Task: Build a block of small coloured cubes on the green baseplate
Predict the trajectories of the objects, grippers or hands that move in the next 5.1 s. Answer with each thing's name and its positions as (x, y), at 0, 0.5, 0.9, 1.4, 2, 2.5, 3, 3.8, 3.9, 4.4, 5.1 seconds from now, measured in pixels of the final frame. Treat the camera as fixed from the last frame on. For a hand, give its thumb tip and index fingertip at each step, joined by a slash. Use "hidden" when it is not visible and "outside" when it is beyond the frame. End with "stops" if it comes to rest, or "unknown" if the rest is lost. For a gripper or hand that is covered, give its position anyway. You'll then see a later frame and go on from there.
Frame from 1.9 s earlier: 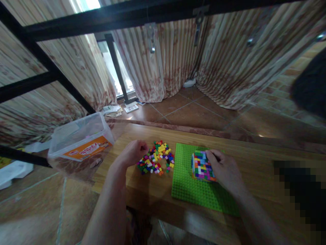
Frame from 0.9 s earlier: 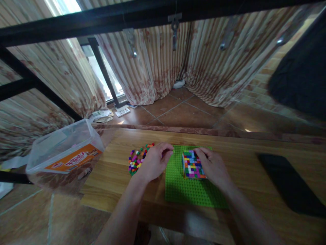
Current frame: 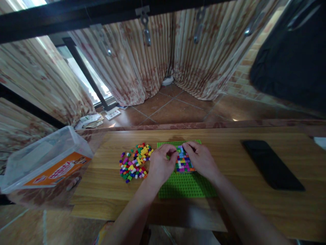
small yellow cube: hidden hidden hidden hidden hidden hidden hidden (165, 149) (169, 150) (171, 153) (172, 152)
left hand: (175, 153)/(177, 154) (176, 153)/(178, 155) (176, 153)/(179, 154) (175, 151)/(176, 150) (178, 150)/(176, 152) (161, 144)/(164, 147) (142, 155)/(146, 155) (165, 152)/(169, 147) (169, 153)/(173, 148) (174, 158)/(174, 154) (176, 155)/(172, 154)

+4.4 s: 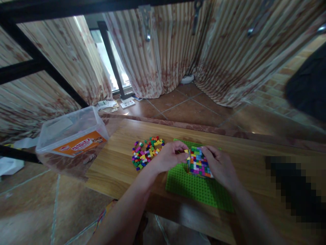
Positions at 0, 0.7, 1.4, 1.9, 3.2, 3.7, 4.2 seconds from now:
small yellow cube: (186, 151) (188, 151) (190, 155) (191, 154) (193, 154) (193, 153) hidden
left hand: (189, 157)/(188, 153) (191, 154)/(187, 153) (196, 159)/(190, 158) (193, 155)/(193, 157) (198, 160)/(193, 157) stops
right hand: (202, 148)/(197, 154) (202, 148)/(198, 154) (202, 147)/(199, 155) (202, 148)/(198, 155) (202, 147)/(197, 154) (197, 150)/(196, 151) (194, 148)/(196, 152)

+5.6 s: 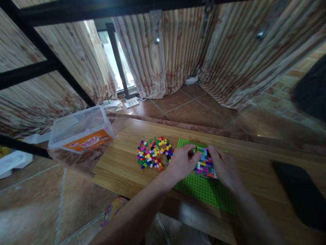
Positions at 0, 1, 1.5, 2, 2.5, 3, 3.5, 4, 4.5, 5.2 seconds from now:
green baseplate with multicoloured cube block: (203, 173) (221, 168) (222, 163) (208, 164) (204, 165) (204, 172) stops
small yellow cube: hidden hidden (172, 163) (172, 163) (172, 163) (172, 163) (172, 163) (172, 163) (174, 157) (201, 155)
left hand: (200, 154)/(199, 149) (176, 154)/(182, 152) (167, 155)/(173, 158) (173, 158)/(171, 156) (173, 157)/(173, 157) (166, 154)/(170, 156) (168, 161)/(175, 162) (168, 161)/(171, 162) (172, 160)/(174, 160) (199, 158)/(202, 158)
right hand: (210, 147)/(203, 155) (238, 148)/(234, 156) (247, 160)/(245, 165) (231, 155)/(227, 165) (219, 150)/(217, 147) (219, 152)/(215, 159) (218, 153)/(216, 161) (218, 153)/(216, 163) (218, 152)/(216, 163) (216, 150)/(215, 162)

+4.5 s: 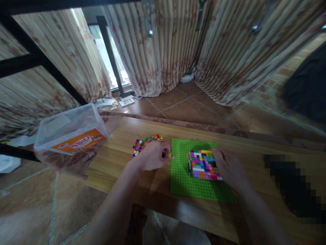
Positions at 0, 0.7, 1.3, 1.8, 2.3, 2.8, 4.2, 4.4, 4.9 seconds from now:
small yellow cube: (170, 156) (197, 152) (202, 154) (203, 153) stops
left hand: (167, 158)/(170, 159) (195, 156)/(197, 156) (201, 157)/(204, 156) (202, 156)/(206, 156) (203, 157)/(208, 151) (201, 156)/(206, 152) (202, 166)/(207, 150) stops
right hand: (213, 149)/(211, 160) (212, 147)/(211, 159) (206, 150)/(201, 151) (208, 152)/(200, 149) (208, 152)/(200, 150) (205, 151)/(200, 150) (204, 151)/(203, 149) stops

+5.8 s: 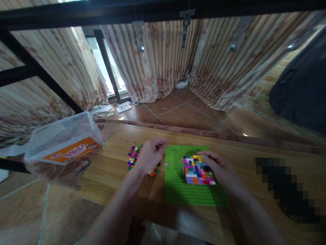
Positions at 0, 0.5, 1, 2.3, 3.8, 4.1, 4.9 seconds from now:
small pink cube: (166, 164) (166, 163) (173, 158) (197, 158) hidden hidden hidden
left hand: (166, 146)/(170, 143) (164, 167)/(168, 165) (173, 161)/(175, 165) (196, 159)/(198, 162) (162, 148)/(169, 148) (154, 157)/(161, 158) (155, 158)/(161, 160)
right hand: (200, 156)/(196, 155) (196, 159)/(195, 157) (206, 150)/(199, 155) (200, 155)/(197, 154) (198, 158)/(193, 155) stops

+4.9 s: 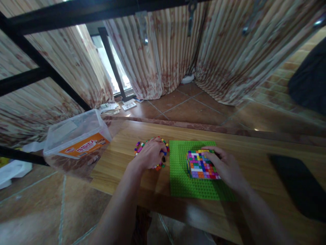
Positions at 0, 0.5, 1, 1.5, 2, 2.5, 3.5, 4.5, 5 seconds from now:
small blue cube: (165, 154) (181, 149) (197, 151) stops
small black cube: hidden hidden hidden (164, 159) (164, 159) (164, 159) (172, 154) (191, 151) (192, 150)
left hand: (160, 153)/(166, 155) (177, 150)/(183, 150) (194, 152)/(199, 153) (194, 153)/(196, 143) (194, 152)/(196, 144) (172, 146)/(175, 147) (170, 155)/(176, 157) (194, 154)/(195, 153) (193, 153)/(195, 152)
right hand: (204, 152)/(201, 151) (204, 152)/(200, 151) (204, 152)/(200, 150) (201, 148)/(200, 150) (197, 149)/(199, 150) stops

